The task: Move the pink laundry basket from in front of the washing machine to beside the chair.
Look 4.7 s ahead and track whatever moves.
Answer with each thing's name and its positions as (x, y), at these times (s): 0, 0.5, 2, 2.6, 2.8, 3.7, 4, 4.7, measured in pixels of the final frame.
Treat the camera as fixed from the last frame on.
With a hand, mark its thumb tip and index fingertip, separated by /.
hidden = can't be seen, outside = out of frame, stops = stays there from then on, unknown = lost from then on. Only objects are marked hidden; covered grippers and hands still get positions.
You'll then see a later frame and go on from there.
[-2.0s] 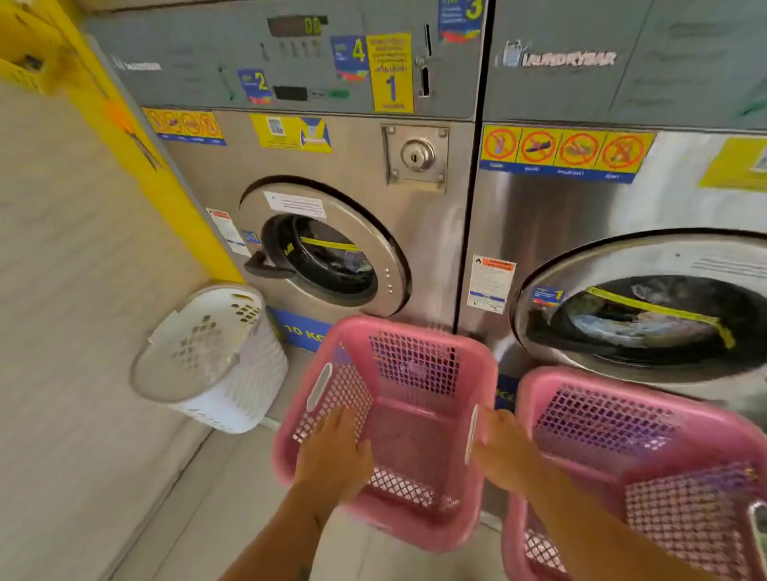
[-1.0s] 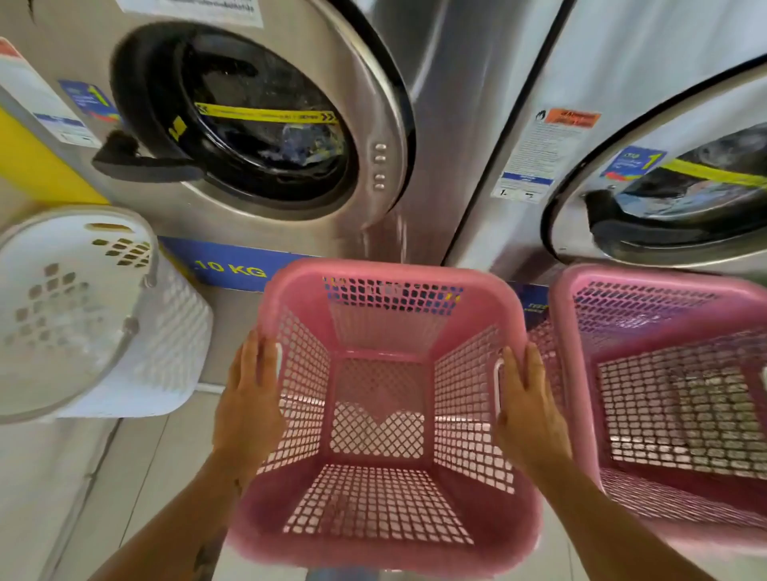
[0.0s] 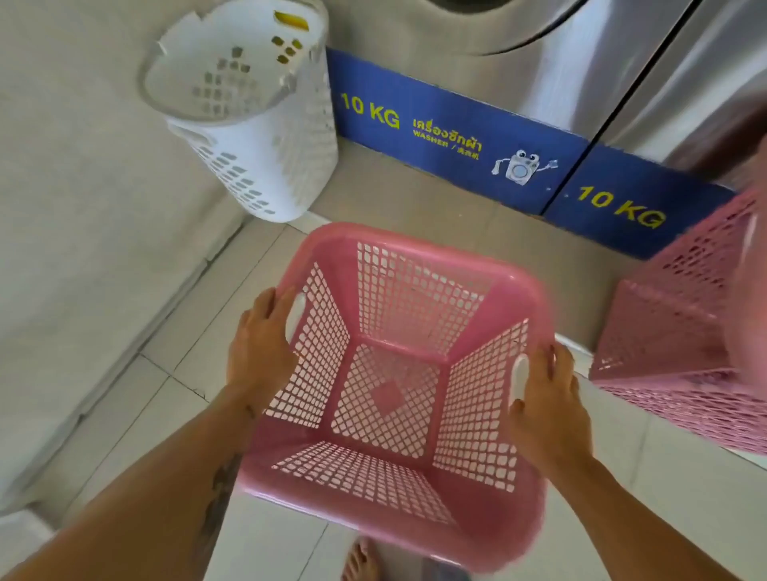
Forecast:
pink laundry basket: (395, 393) (387, 394) (366, 378) stops
pink laundry basket: (695, 323) (695, 323) outside outside outside (722, 536) (719, 530) (719, 530)
left hand: (306, 332)/(297, 289) (286, 364)/(294, 314) (739, 284)/outside (747, 366)/outside (729, 436)/(759, 353) (578, 482)/(581, 416) (709, 516)/(706, 461) outside
right hand: (515, 402)/(534, 348) (504, 416)/(507, 369) outside outside outside outside outside outside

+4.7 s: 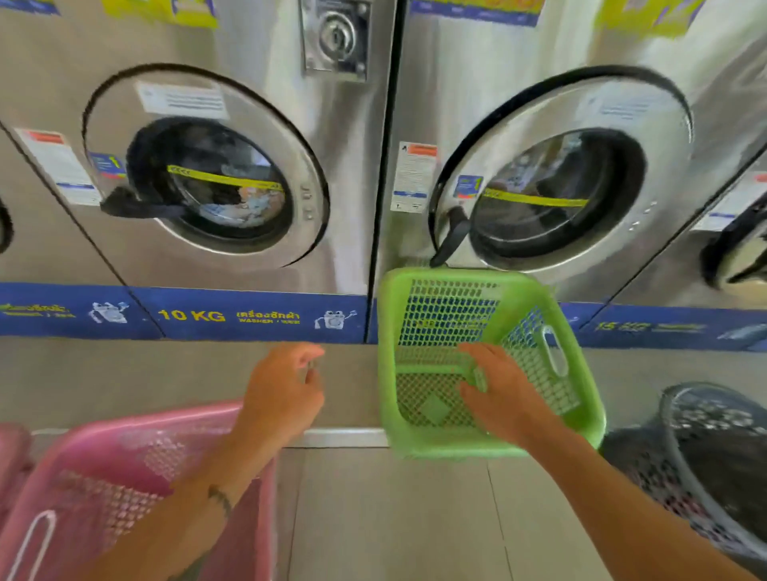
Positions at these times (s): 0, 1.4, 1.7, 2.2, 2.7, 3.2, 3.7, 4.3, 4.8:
pink laundry basket: (10, 467) (10, 467) (10, 467) (10, 467) (10, 467) (10, 467) (10, 467) (10, 467) outside
green laundry basket: (482, 363) (416, 514) (429, 524) (421, 510) (354, 476) stops
left hand: (316, 372)/(331, 349) (306, 529)/(304, 467) (316, 538)/(311, 480) (328, 536)/(319, 485) (247, 542)/(258, 508) outside outside outside outside
right hand: (470, 387)/(466, 350) (533, 492)/(519, 440) (530, 518)/(514, 462) (517, 515)/(503, 464) (439, 479)/(429, 430) outside/(27, 510) outside outside outside

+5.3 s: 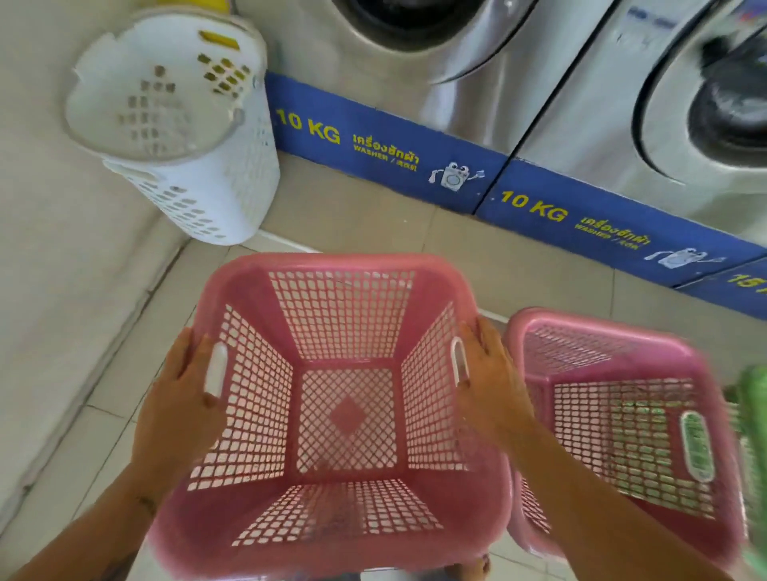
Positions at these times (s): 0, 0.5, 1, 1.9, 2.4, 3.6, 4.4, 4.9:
pink laundry basket: (342, 413) outside hidden hidden hidden hidden hidden hidden
left hand: (214, 401)/(211, 335) outside unknown
right hand: (470, 378)/(463, 315) (559, 525)/(497, 410) unknown

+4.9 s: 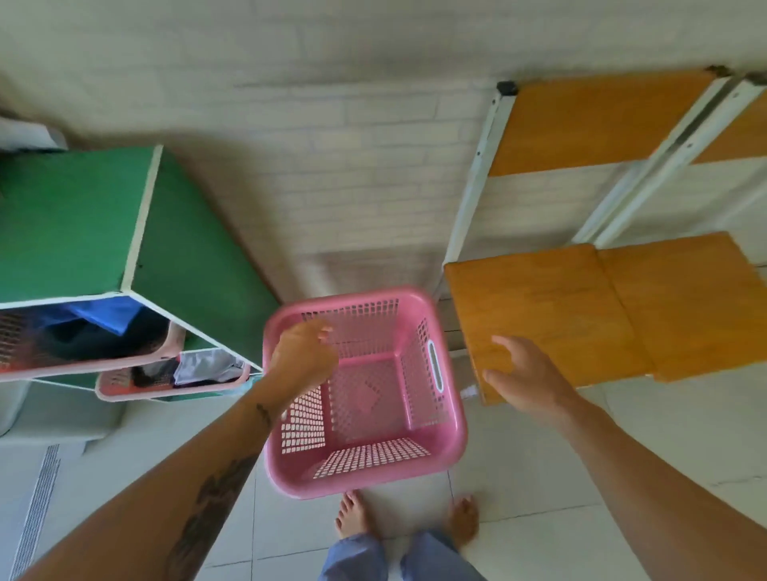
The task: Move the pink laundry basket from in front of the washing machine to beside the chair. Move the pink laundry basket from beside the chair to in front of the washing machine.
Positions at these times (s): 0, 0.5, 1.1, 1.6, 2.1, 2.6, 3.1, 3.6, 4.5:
left hand: (328, 351)/(342, 326) (734, 393)/(762, 398) outside outside outside outside outside outside outside
right hand: (492, 375)/(501, 340) outside unknown

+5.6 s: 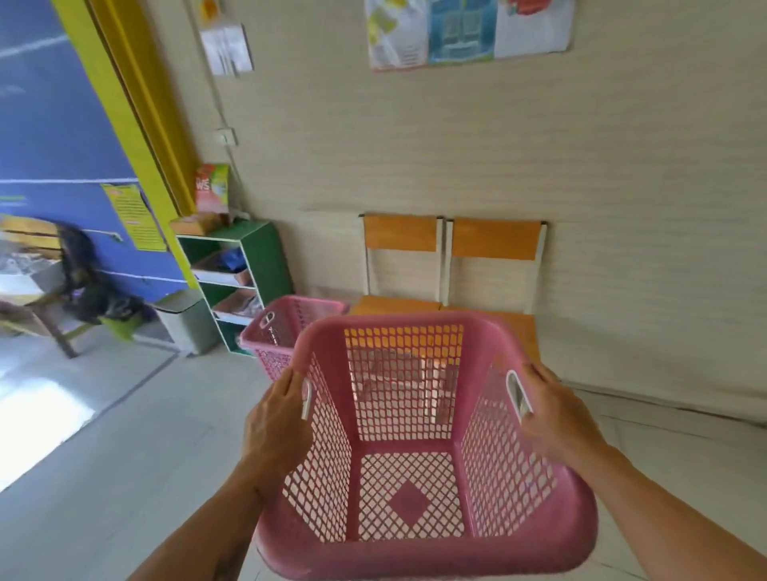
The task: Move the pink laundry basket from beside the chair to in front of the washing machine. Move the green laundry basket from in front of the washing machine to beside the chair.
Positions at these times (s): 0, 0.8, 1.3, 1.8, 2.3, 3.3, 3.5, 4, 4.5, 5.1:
pink laundry basket: (417, 446) (311, 303) (296, 272) (296, 288) (302, 336) (311, 329) stops
left hand: (311, 416)/(304, 352) (239, 266)/(234, 251) (238, 234)/(242, 220) (246, 255)/(253, 238) (255, 310)/(266, 298) (310, 265)/(322, 267) (337, 278)/(350, 279) (452, 315)/(464, 322) (716, 466)/(757, 505) outside
right hand: (511, 401)/(506, 374) (359, 264)/(358, 241) (331, 247)/(335, 233) (324, 268)/(330, 251) (322, 311)/(337, 300) (336, 274)/(352, 273) (352, 283)/(374, 281) (452, 367)/(491, 373) outside unknown

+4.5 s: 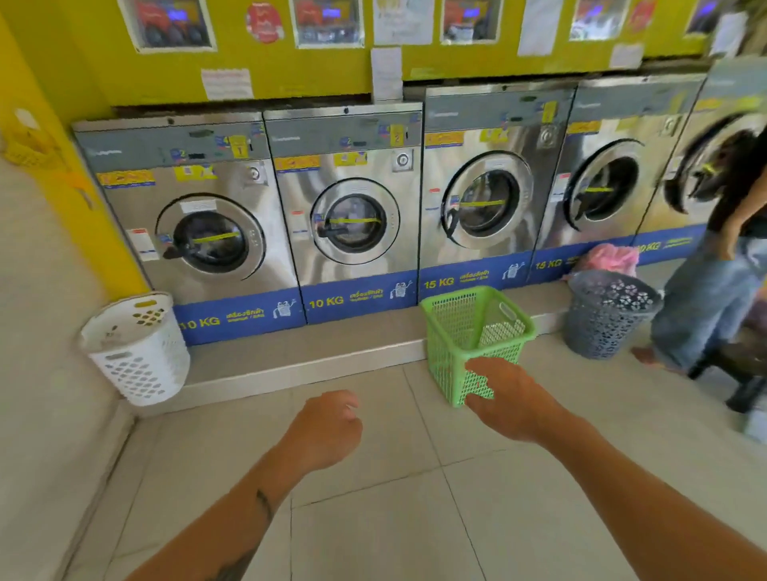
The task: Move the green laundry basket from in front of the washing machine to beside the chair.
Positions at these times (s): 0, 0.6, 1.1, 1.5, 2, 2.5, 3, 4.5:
green laundry basket: (475, 341) (475, 341) (475, 341) (475, 341) (476, 344) (465, 319) (439, 314) hidden
left hand: (348, 414)/(360, 400) (452, 299)/(454, 297) (452, 272)/(444, 267) (450, 296)/(438, 288) (442, 333)/(432, 315) (432, 302)/(416, 287) (427, 307)/(399, 288) unknown
right hand: (466, 398)/(467, 365) (526, 273)/(520, 266) (522, 263)/(518, 255) (514, 282)/(508, 275) (513, 315)/(502, 302) (499, 275)/(485, 265) (472, 262)/(451, 251) unknown

